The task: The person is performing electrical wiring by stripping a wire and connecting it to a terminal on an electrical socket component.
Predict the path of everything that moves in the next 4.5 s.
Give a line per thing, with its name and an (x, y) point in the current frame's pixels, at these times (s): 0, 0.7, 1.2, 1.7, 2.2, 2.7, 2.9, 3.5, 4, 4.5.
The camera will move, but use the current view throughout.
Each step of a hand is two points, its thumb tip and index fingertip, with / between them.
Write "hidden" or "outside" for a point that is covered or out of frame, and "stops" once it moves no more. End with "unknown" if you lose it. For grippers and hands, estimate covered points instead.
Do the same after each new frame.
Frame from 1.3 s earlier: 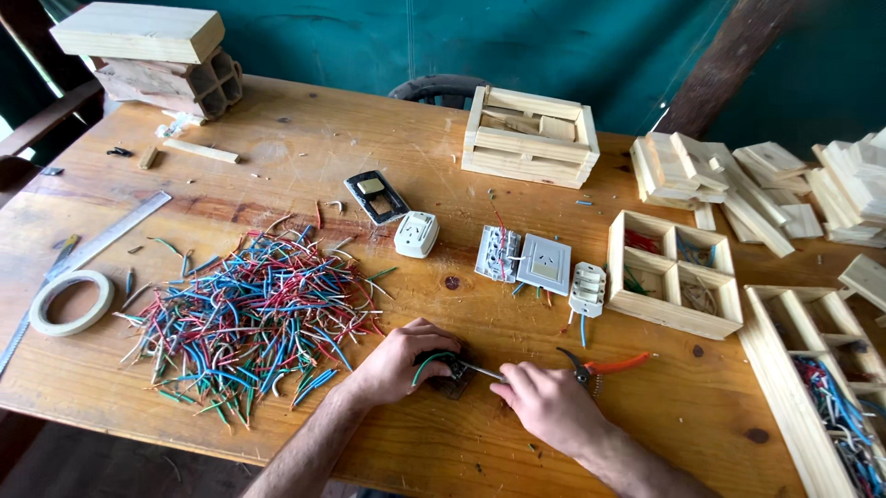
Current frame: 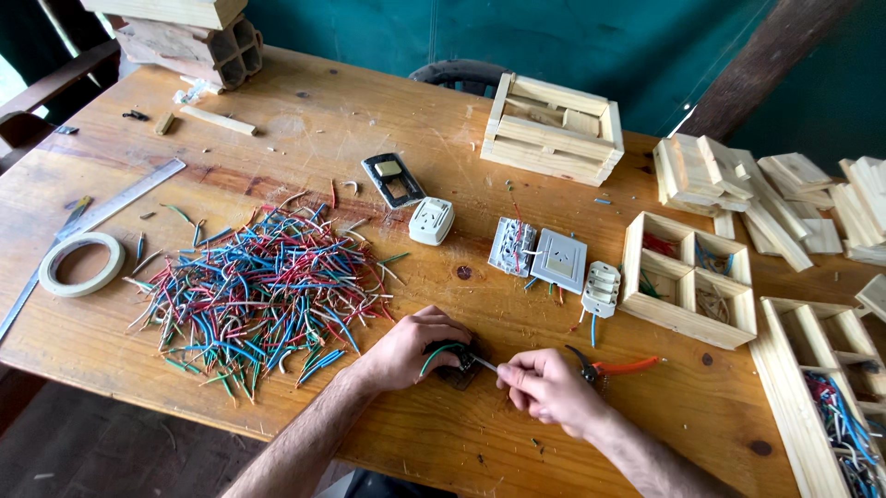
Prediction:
black electrical socket component: (454, 361) (453, 362) (462, 343) (458, 333) (464, 329) (475, 337) (476, 345) (455, 333) (441, 318) (440, 310)
orange-handled screwdriver: (498, 371) (504, 378) (534, 389) (535, 383) (537, 375) stops
green wire: (433, 356) (434, 354) (441, 375) (443, 374) (452, 370) (454, 383) (470, 393) (479, 365) (467, 346) (450, 344)
left hand: (465, 362)/(469, 346) (464, 362)/(471, 345) (465, 357)/(466, 330) (459, 347)/(457, 326) (457, 350)/(454, 297) (454, 346)/(465, 323) (460, 361)/(468, 298) (461, 354)/(443, 321) (460, 341)/(437, 314) (451, 328)/(433, 304)
right hand: (498, 372)/(502, 391) (500, 364)/(505, 379) (522, 382)/(524, 368) (492, 354)/(497, 333) (482, 340)/(480, 313) (489, 349)/(489, 331) (499, 336)/(504, 314) (487, 364)/(490, 352) (489, 365)/(479, 359) (460, 378)/(462, 369)

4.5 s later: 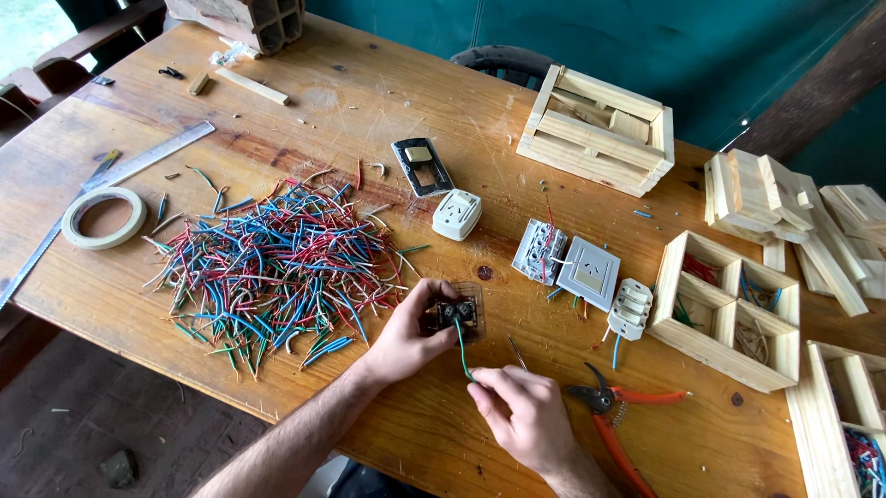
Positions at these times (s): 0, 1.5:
left hand: (465, 332)/(450, 305) (456, 311)/(447, 293)
right hand: (469, 389)/(472, 379) (489, 384)/(493, 381)

